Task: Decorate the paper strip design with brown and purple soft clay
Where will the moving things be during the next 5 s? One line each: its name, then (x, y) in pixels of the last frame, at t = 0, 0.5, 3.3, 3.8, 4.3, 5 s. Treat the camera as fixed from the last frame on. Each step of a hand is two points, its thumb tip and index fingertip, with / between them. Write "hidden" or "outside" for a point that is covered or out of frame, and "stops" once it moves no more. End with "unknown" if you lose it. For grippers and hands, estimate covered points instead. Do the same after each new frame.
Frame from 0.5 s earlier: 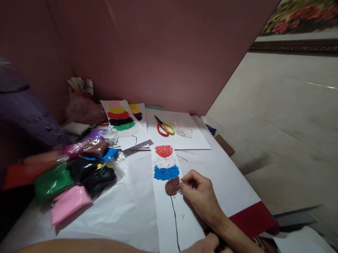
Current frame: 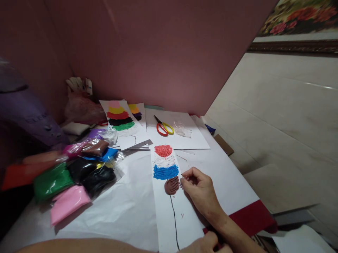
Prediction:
small bundle of toothpicks: (182, 182) (183, 180) (191, 179) (195, 181) (167, 176) (167, 185)
right hand: (182, 179)/(183, 180) (183, 177)/(185, 179) (193, 176)/(193, 177) (198, 175)/(201, 175) (187, 184)/(182, 186) (186, 210)/(183, 219)

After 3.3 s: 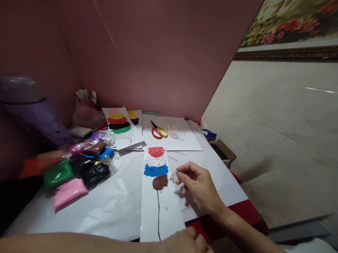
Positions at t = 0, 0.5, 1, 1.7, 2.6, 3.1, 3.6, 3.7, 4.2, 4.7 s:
small bundle of toothpicks: (175, 175) (174, 174) (153, 171) (154, 180) (154, 181) (154, 181) (150, 181) (149, 180) (147, 178) (145, 177)
right hand: (176, 171)/(177, 173) (178, 169)/(179, 169) (171, 179)/(166, 181) (169, 202)/(166, 210) (167, 209)/(168, 219) stops

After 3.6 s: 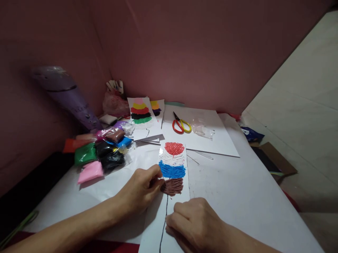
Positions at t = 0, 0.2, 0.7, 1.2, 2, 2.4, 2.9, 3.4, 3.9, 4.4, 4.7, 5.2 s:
small bundle of toothpicks: (161, 181) (160, 179) (158, 177) (156, 174) (154, 171) (154, 170) (157, 173) (165, 177) (164, 179) (160, 176) (157, 174) (156, 172)
left hand: (161, 180)/(160, 185) (160, 180)/(160, 185) (159, 178)/(162, 182) (156, 176)/(157, 181) (154, 173)/(154, 176) (154, 171)/(153, 175) (158, 168)/(154, 172) (166, 176)/(164, 181) (162, 177)/(163, 182) (159, 175)/(159, 180) (157, 173)/(157, 178) (155, 172)/(155, 177)

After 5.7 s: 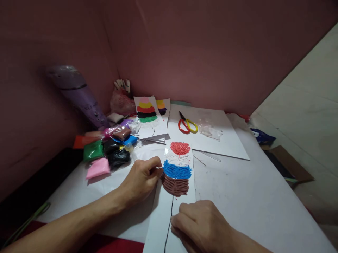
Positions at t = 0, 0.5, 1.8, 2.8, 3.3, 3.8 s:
small bundle of toothpicks: (161, 169) (159, 168) (167, 182) (162, 179) (160, 176) (159, 174)
left hand: (159, 170)/(159, 176) (158, 165)/(158, 172) (163, 184)/(165, 191) (157, 179)/(161, 186) unknown

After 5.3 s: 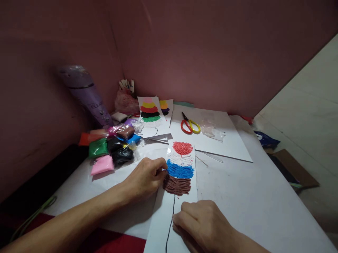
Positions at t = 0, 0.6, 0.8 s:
small bundle of toothpicks: (164, 170) (160, 163) (164, 166)
left hand: (162, 171)/(165, 175) (160, 164)/(161, 167) (164, 167)/(165, 171)

